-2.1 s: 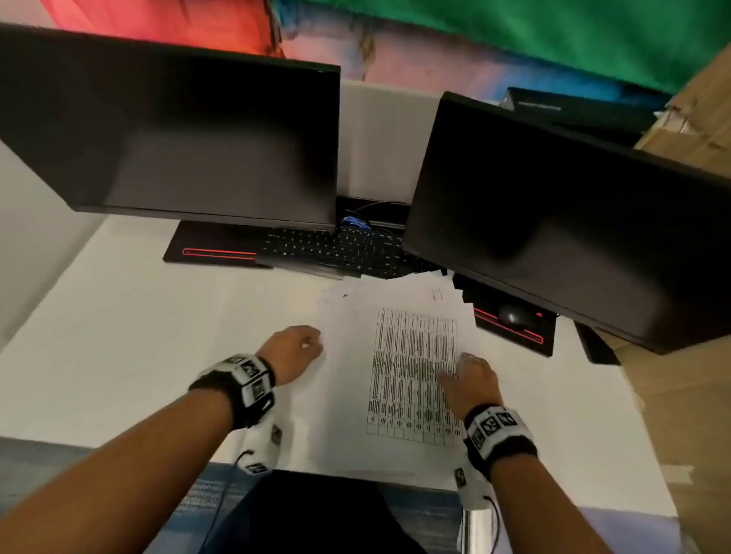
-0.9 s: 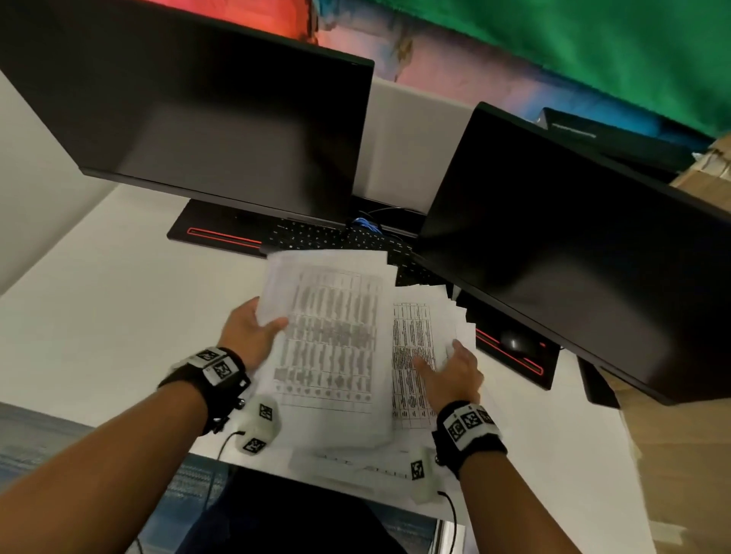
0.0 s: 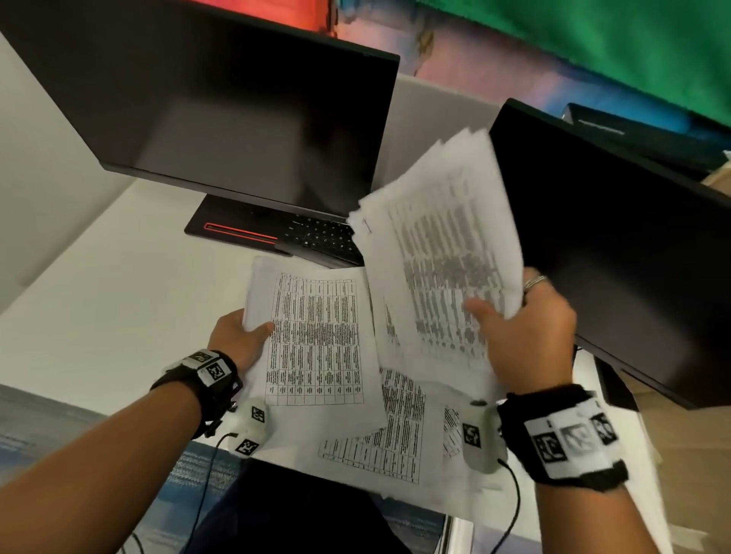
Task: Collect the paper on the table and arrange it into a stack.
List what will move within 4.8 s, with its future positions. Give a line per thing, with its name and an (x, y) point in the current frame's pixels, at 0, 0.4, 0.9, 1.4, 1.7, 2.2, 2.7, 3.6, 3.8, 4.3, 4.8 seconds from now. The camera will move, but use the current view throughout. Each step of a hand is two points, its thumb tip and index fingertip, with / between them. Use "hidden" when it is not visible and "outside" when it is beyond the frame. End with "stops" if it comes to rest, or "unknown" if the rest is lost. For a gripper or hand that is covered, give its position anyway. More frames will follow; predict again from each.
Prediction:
stack of printed white paper sheets: (316, 348) (349, 326) (316, 335) (291, 327) (289, 331) (302, 338) (323, 347) (292, 345) (290, 344) (286, 340) (277, 339)
left hand: (274, 322)/(267, 323) (267, 297)/(282, 325) (276, 328)/(269, 309) (250, 325)/(243, 309) (247, 329)/(240, 316) (260, 334)/(254, 323) (250, 300)/(255, 322) (253, 329)/(250, 318) (249, 326)/(249, 316) (247, 322)/(248, 312) (254, 311)/(254, 308)
right hand: (467, 299)/(488, 286) (396, 323)/(425, 298) (402, 381)/(467, 369) (436, 360)/(457, 336) (417, 377)/(459, 343) (473, 270)/(507, 255) (389, 325)/(410, 311) (406, 369)/(430, 364) (429, 375)/(470, 371) (442, 351)/(447, 352) (449, 245)/(454, 234)

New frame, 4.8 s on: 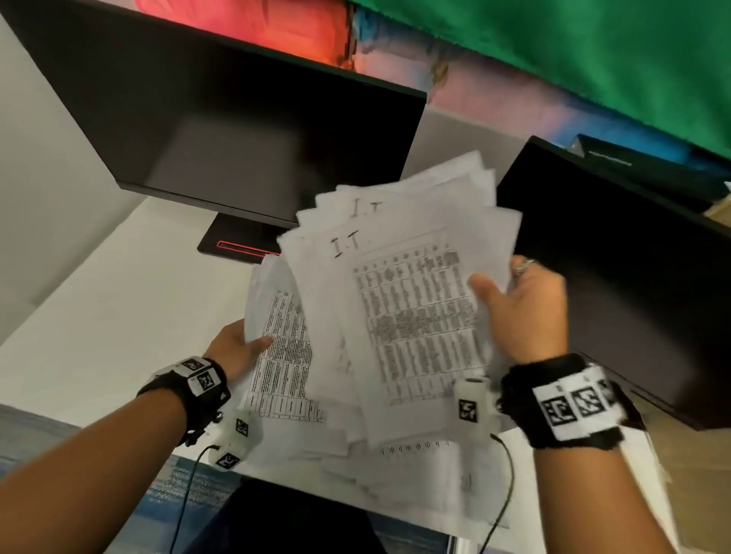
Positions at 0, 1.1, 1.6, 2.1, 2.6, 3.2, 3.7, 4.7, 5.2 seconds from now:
stack of printed white paper sheets: (292, 360) (299, 283) (287, 277) (292, 301) (278, 334) (288, 370) (299, 367) (291, 364) (291, 361)
left hand: (271, 332)/(269, 328) (235, 285)/(212, 259) (237, 276)/(216, 287) (247, 304)/(245, 291) (245, 314)/(237, 314) (255, 338)/(252, 341) (256, 350)/(251, 338) (250, 344)/(247, 336) (250, 341)/(247, 335)
right hand: (473, 273)/(478, 263) (328, 290)/(365, 268) (329, 301)/(346, 286) (319, 308)/(337, 298) (416, 398)/(467, 379) (477, 305)/(485, 296) (405, 384)/(448, 378) (416, 388)/(460, 390) (414, 389)/(433, 387)

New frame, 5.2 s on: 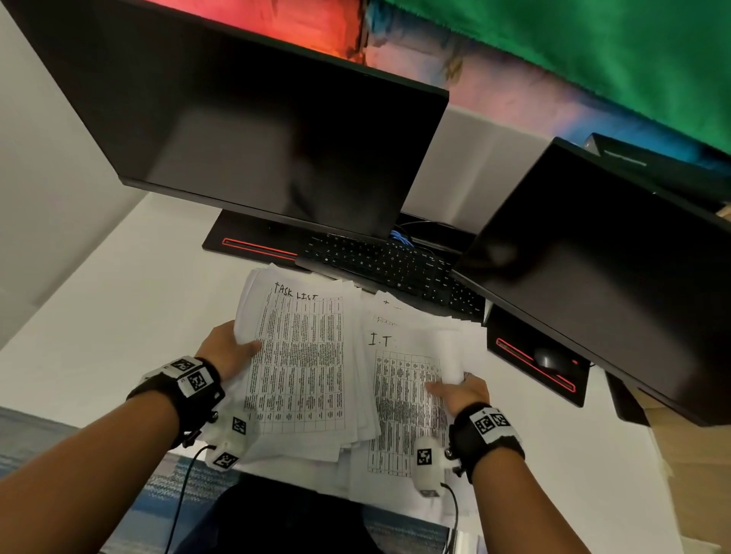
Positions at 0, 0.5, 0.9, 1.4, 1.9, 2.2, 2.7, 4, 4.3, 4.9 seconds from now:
stack of printed white paper sheets: (302, 361) (299, 361) (328, 356) (301, 364) (300, 362) (297, 363) (304, 351) (307, 351) (297, 352) (311, 348)
left hand: (260, 341)/(257, 334) (258, 340)/(253, 331) (239, 300)/(254, 335) (261, 345)/(255, 337) (260, 345)/(250, 337) (261, 346)/(249, 331) (267, 330)/(262, 334) (262, 341)/(255, 332) (266, 342)/(262, 326) (271, 333)/(260, 319)
right hand: (425, 387)/(443, 385) (478, 280)/(500, 281) (381, 320)/(416, 310) (441, 391)/(493, 406) (429, 376)/(453, 376) (463, 301)/(479, 282) (355, 348)/(368, 348) (440, 365)/(458, 363) (463, 291)/(478, 269) (346, 346)/(389, 325)

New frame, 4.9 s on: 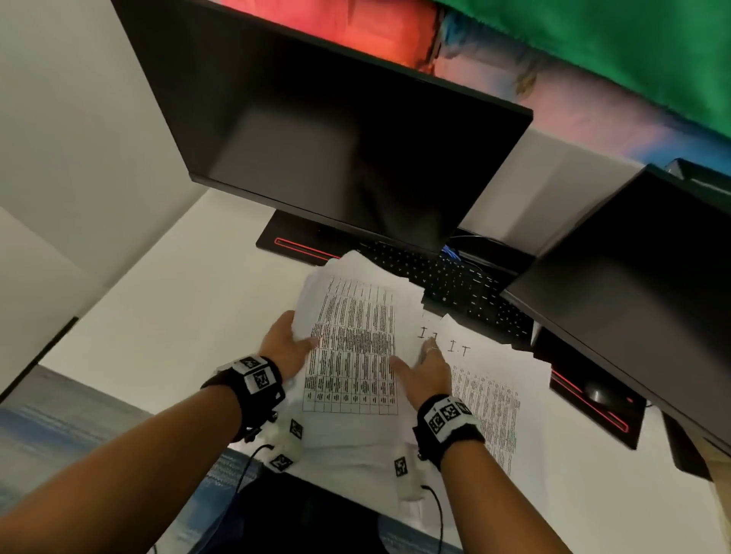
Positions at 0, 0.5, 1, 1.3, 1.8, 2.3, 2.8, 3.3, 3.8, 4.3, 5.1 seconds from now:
stack of printed white paper sheets: (354, 354) (361, 291) (356, 307) (353, 292) (335, 358) (336, 361) (355, 361) (353, 364) (350, 364) (349, 363) (393, 391)
left hand: (317, 336)/(307, 320) (304, 292)/(282, 248) (313, 313)/(297, 299) (311, 281)/(303, 291) (305, 338)/(286, 351) (308, 343)/(288, 353) (314, 309)/(302, 325) (308, 344)/(291, 338) (304, 345)/(287, 333) (305, 346)/(285, 331) (329, 330)/(324, 356)
right hand: (389, 356)/(432, 339) (408, 303)/(445, 259) (383, 315)/(410, 302) (444, 373)/(495, 364) (477, 419)/(520, 416) (563, 316)/(583, 295) (403, 362)/(415, 351) (460, 390)/(511, 403) (469, 400)/(523, 416) (460, 400)/(488, 405) (451, 373)/(480, 365)

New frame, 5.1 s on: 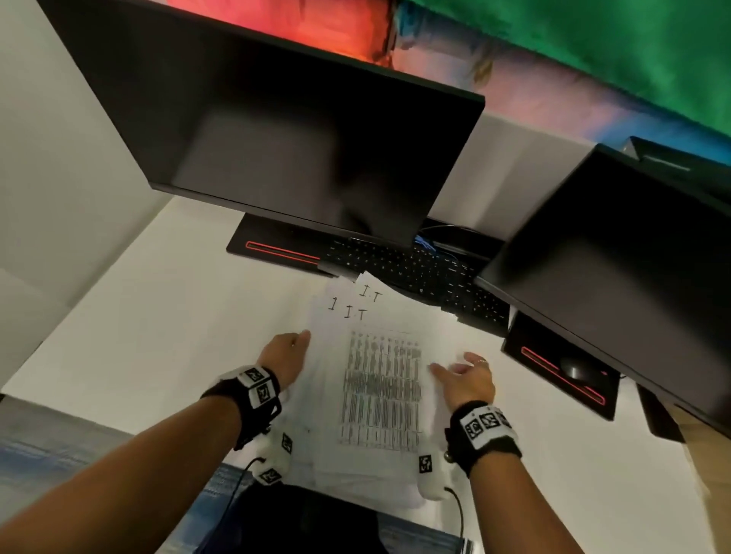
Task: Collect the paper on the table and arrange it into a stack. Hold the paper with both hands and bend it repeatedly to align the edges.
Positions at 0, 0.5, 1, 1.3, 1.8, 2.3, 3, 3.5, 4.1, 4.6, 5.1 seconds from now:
stack of printed white paper sheets: (375, 386) (374, 384) (415, 300) (407, 325) (412, 315) (407, 307) (407, 303) (407, 319) (404, 319) (401, 317) (400, 313)
left hand: (306, 331)/(303, 358) (342, 348)/(324, 342) (346, 286)/(355, 270) (359, 299)/(334, 264) (345, 244)/(321, 225) (365, 242)/(350, 215) (363, 271)/(323, 208) (371, 291)/(344, 251) (346, 250)/(344, 237) (339, 242)/(346, 237) (340, 236)/(350, 242)
right hand: (431, 363)/(459, 353) (417, 375)/(453, 358) (464, 329)/(476, 316) (447, 342)/(477, 296) (473, 301)/(506, 278) (500, 295)/(507, 281) (442, 313)/(462, 297) (450, 321)/(488, 293) (495, 292)/(496, 286) (493, 299)/(507, 290) (445, 330)/(486, 298)

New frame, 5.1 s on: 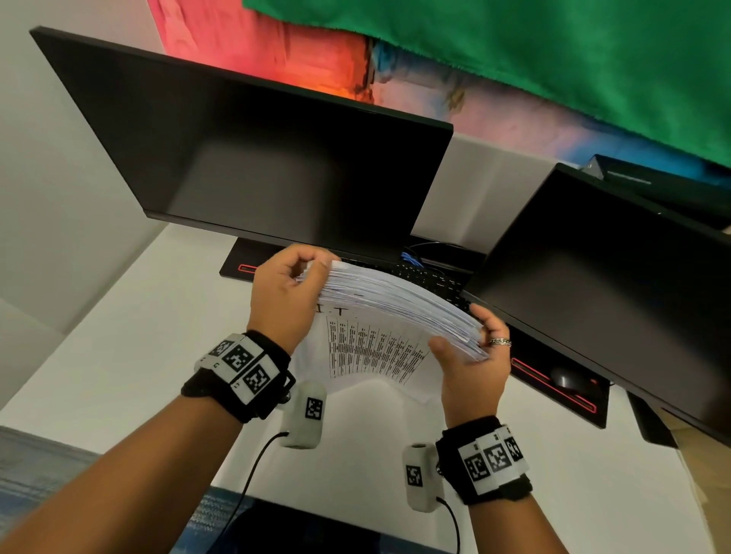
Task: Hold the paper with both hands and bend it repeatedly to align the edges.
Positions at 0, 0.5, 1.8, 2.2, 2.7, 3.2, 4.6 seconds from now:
stack of printed white paper sheets: (384, 327) (389, 328) (384, 325) (385, 336) (358, 258) (404, 253) (394, 327)
left hand: (325, 255)/(335, 260) (348, 318)/(325, 249) (329, 266)/(321, 247) (367, 323)/(362, 269) (289, 258)/(284, 239) (305, 276)/(298, 255) (343, 262)/(335, 245)
right hand: (427, 341)/(466, 309) (436, 328)/(449, 318) (437, 328)/(470, 303) (409, 307)/(419, 301) (406, 336)/(484, 308) (455, 301)/(467, 282) (459, 315)/(469, 301)

